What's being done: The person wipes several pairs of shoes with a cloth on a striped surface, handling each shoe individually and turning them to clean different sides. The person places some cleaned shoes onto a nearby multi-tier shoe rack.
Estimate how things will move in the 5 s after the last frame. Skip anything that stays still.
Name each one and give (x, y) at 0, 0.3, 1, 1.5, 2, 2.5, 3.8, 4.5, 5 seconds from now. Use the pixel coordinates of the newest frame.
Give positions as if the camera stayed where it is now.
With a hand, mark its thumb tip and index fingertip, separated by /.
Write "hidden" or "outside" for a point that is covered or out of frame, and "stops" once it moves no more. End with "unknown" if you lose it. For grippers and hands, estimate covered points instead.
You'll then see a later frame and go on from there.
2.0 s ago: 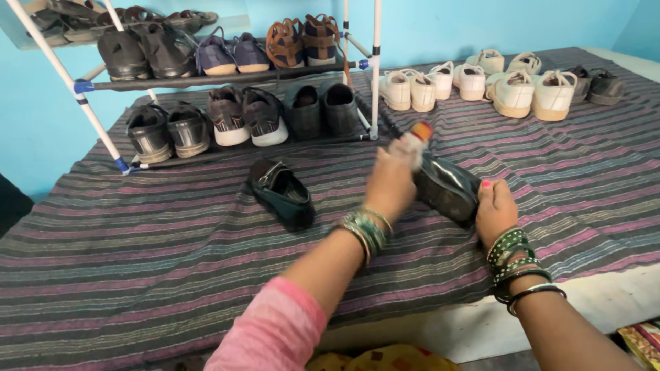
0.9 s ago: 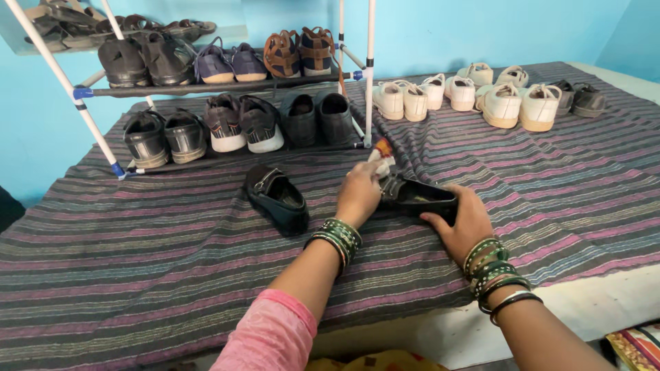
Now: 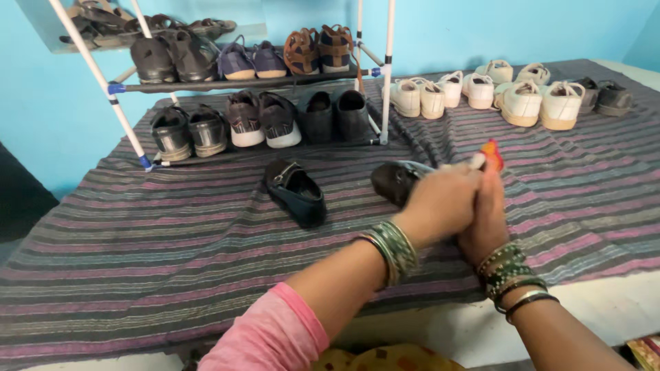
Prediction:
white cloth with orange tip: (484, 160) (384, 155) (478, 157) (431, 154) (378, 160) (408, 155) (410, 140) (479, 165) (452, 154)
black buckled loafer: (404, 182) (429, 190) (403, 178) (439, 192) (429, 188) (440, 193) (448, 195) (419, 184) (455, 187)
left hand: (455, 191)/(460, 188) (396, 165)/(396, 164) (454, 179)/(453, 181) (405, 165)/(412, 155) (396, 177)/(400, 162) (407, 177)/(406, 170) (402, 141)/(400, 133) (466, 178)/(470, 163) (454, 188)/(455, 170)
right hand: (461, 208)/(481, 165) (472, 218)/(475, 169) (464, 208)/(479, 162) (464, 212)/(473, 164) (451, 207)/(470, 178) (441, 215)/(472, 172) (474, 195)/(487, 192) (499, 184)/(480, 198) (500, 182)/(488, 203)

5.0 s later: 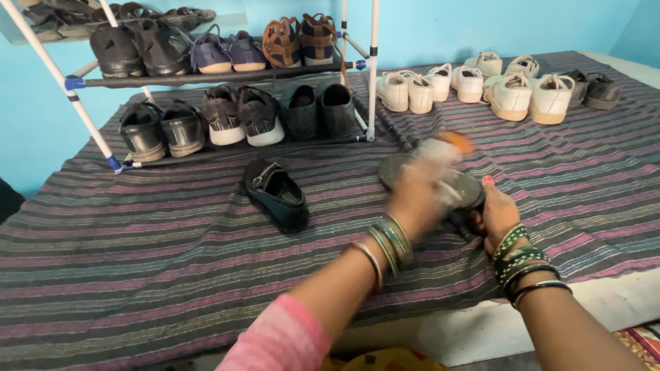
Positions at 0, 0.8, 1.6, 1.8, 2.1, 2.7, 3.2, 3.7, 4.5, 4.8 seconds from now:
white cloth with orange tip: (440, 153) (417, 160) (427, 157) (493, 178) (395, 159) (408, 153) (399, 150) (384, 156) (497, 173) (398, 155)
black buckled loafer: (443, 185) (446, 192) (452, 192) (415, 183) (443, 187) (448, 188) (444, 186) (437, 184) (420, 182) (439, 186)
left hand: (443, 188)/(443, 169) (424, 176)/(422, 168) (440, 179)/(436, 158) (482, 206)/(488, 183) (414, 167)/(402, 151) (417, 179)/(417, 163) (414, 162)/(415, 151) (395, 165)/(394, 154) (489, 203)/(496, 185) (404, 158)/(409, 137)
right hand: (489, 180)/(476, 201) (496, 177)/(466, 185) (502, 175)/(469, 189) (503, 175)/(469, 188) (502, 175)/(468, 189) (504, 178)/(472, 190) (501, 175)/(467, 189) (499, 175)/(467, 188) (503, 173)/(469, 184) (498, 175)/(468, 190)

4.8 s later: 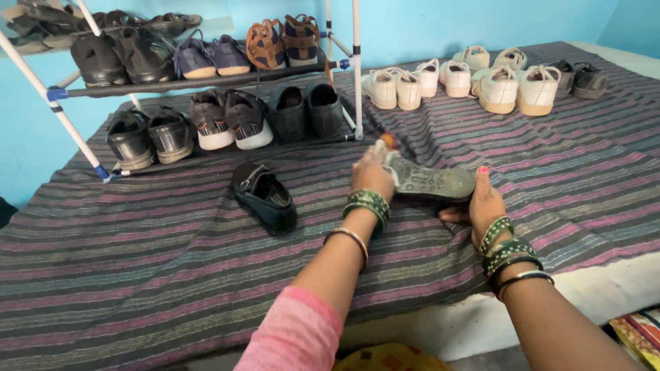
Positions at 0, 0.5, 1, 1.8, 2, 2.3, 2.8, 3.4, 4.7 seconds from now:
white cloth with orange tip: (385, 153) (376, 152) (401, 151) (406, 150) (460, 163) (386, 150) (373, 156) (381, 151) (364, 156)
black buckled loafer: (428, 182) (422, 183) (437, 183) (439, 184) (396, 178) (431, 185) (424, 182) (432, 183) (402, 183)
left hand: (391, 155)/(395, 135) (382, 162)/(383, 140) (407, 176)/(412, 148) (413, 175)/(417, 155) (447, 188)/(456, 170) (392, 168)/(400, 155) (380, 168)/(377, 149) (397, 177)/(395, 152) (373, 167)/(375, 148)
right hand: (486, 169)/(457, 185) (481, 169)/(451, 185) (487, 169)/(457, 183) (487, 168)/(456, 184) (485, 170)/(456, 184) (485, 171)/(455, 186) (484, 171)/(453, 186) (486, 169)/(456, 184) (429, 200)/(420, 177)

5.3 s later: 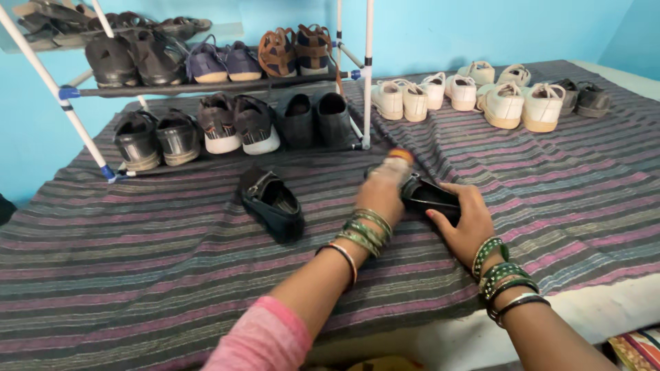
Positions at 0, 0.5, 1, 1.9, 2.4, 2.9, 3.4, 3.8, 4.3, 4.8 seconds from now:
white cloth with orange tip: (395, 167) (400, 169) (370, 164) (346, 189) stops
black buckled loafer: (425, 197) (424, 199) (410, 194) (381, 190) (353, 179) (300, 140) (202, 98) (189, 39) outside outside
black buckled loafer: (272, 204) (272, 204) (272, 204) (254, 197) (253, 182) (212, 129) (142, 86) (117, 22) outside outside
left hand: (385, 177)/(398, 159) (400, 175)/(409, 170) (370, 171)/(372, 169) (306, 196)/(297, 184) (294, 210)/(281, 199) (257, 178)/(243, 159) (192, 140)/(175, 115) (179, 90)/(158, 61) (183, 33)/(176, 18) outside
right hand: (430, 210)/(444, 186) (427, 215)/(441, 190) (427, 214)/(441, 193) (386, 216)/(400, 199) (350, 199)/(372, 178) (296, 168)/(327, 146) (199, 123)/(232, 91) (192, 64)/(227, 41) (242, 3)/outside outside

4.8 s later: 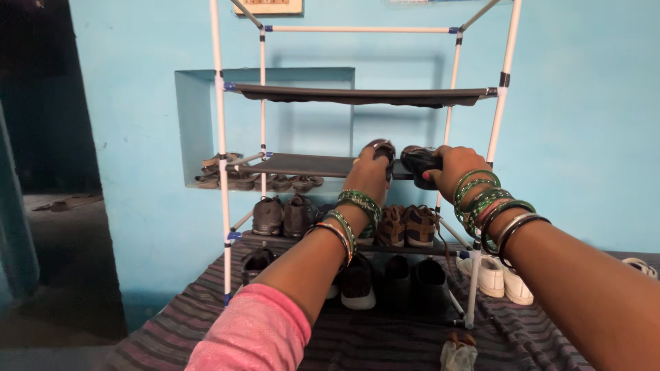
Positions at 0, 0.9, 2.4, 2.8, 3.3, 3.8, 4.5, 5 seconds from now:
white cloth with orange tip: (458, 355) (458, 355) (458, 355) (463, 331) (577, 323) (598, 294) (594, 303) (600, 302)
black buckled loafer: (421, 165) (430, 153) (437, 151) stops
black buckled loafer: (379, 156) (404, 154) stops
left hand: (383, 182)/(384, 168) (407, 160)/(400, 139) (501, 292)/(475, 251) outside/(478, 337) (591, 363)/(594, 342) (633, 333)/(605, 291) (632, 343)/(601, 299) (638, 342)/(607, 299)
right hand: (424, 175)/(438, 162) (437, 157)/(445, 138) (509, 295)/(515, 278) outside/(517, 342) outside/(601, 348) outside (630, 319)/(642, 284) (645, 318)/(650, 278)

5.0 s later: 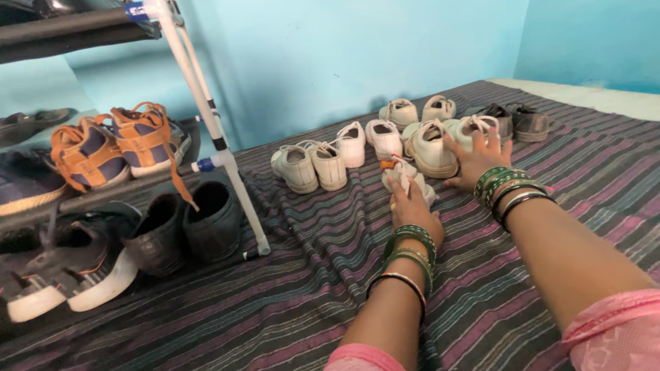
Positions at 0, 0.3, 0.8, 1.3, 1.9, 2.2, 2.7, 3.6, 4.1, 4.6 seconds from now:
white cloth with orange tip: (408, 180) (405, 182) (404, 182) (343, 211) (276, 293) (261, 309) (267, 328) (320, 295) (309, 296) (335, 312)
cream lace-up sneaker: (431, 148) (428, 149) (434, 168) (405, 303) outside outside outside outside outside outside
cream lace-up sneaker: (472, 132) (466, 130) (485, 147) (468, 254) outside stops
left hand: (438, 216)/(408, 178) (437, 217)/(408, 180) (431, 219)/(403, 187) (347, 208)/(328, 193) (290, 277)/(266, 253) (274, 296)/(250, 266) (291, 342)/(284, 315) (337, 325)/(335, 304) (339, 323)/(324, 284) (360, 331)/(350, 293)
right hand: (447, 182)/(448, 135) (441, 167)/(446, 136) (446, 184)/(452, 155) (450, 315)/(447, 268) outside/(417, 370) outside (408, 308)/(397, 306) (451, 291)/(388, 298) (453, 294)/(397, 298) (445, 303)/(397, 292)

